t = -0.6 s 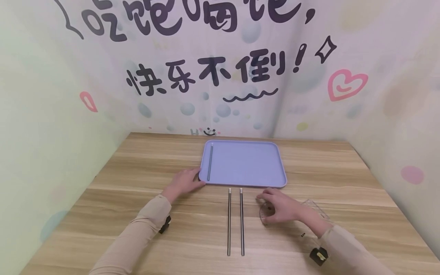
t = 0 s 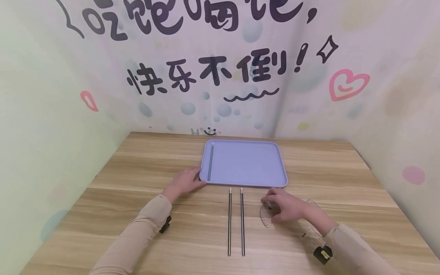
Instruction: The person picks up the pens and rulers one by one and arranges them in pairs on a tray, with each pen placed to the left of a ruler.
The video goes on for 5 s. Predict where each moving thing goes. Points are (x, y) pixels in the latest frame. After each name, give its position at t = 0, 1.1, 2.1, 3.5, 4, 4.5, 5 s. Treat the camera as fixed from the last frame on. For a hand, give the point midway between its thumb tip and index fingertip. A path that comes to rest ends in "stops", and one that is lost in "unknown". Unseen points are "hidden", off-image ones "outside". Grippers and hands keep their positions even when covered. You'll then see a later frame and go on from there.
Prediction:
clear plastic protractor: (269, 215) (270, 216) (275, 218) (266, 206) (252, 185) (246, 177) (243, 174)
right hand: (267, 209) (267, 214) (273, 207) (264, 195) (252, 179) (249, 171) (247, 168)

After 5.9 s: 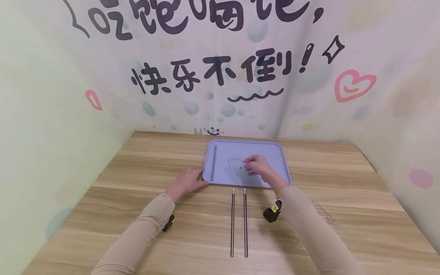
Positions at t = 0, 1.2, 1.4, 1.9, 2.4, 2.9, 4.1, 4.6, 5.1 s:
clear plastic protractor: (239, 170) (234, 166) (234, 166) (232, 165) (230, 163) (229, 163) (226, 161) stops
right hand: (243, 164) (238, 162) (237, 162) (235, 161) (235, 160) (233, 160) (230, 158) stops

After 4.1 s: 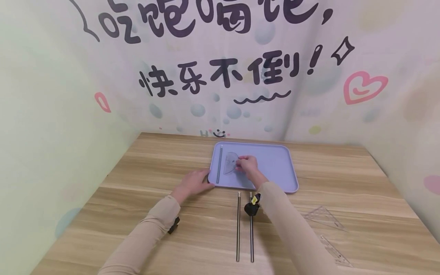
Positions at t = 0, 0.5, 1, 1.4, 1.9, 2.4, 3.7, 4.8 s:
right hand: (236, 160) (235, 161) (235, 161) (235, 161) (238, 162) (239, 158) (234, 158) (233, 172)

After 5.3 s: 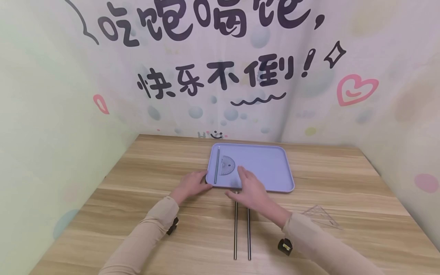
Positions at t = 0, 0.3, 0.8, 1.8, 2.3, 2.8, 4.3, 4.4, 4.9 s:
right hand: (232, 179) (230, 186) (229, 195) (230, 215) (231, 224) (234, 233) (237, 246) stops

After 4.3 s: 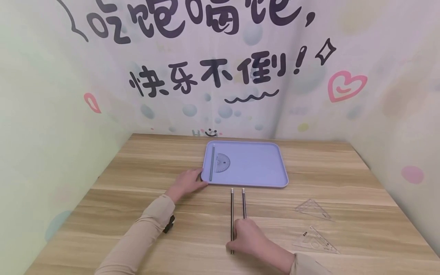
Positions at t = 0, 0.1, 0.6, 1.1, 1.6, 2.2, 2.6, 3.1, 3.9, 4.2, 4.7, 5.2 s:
black pencil with white eraser: (232, 222) (232, 222) (228, 220) (228, 220) (228, 219) (231, 214) (232, 208) (233, 201) (234, 187) (234, 183) (235, 179) (236, 175)
right hand: (233, 241) (232, 241) (232, 243) (233, 243) (235, 240) (236, 233) (237, 228) (238, 220) (238, 206) (238, 202) (238, 197) (238, 192)

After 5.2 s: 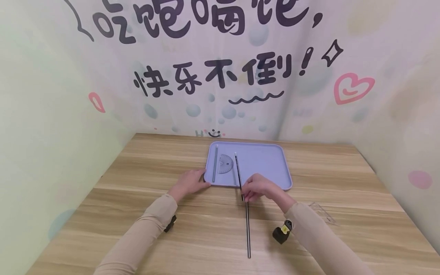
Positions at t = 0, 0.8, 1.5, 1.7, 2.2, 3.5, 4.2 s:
black pencil with white eraser: (239, 176) (239, 170) (240, 168) (239, 168) (239, 167) stops
right hand: (241, 193) (240, 187) (239, 184) (239, 183) (238, 181) (236, 178) (236, 177)

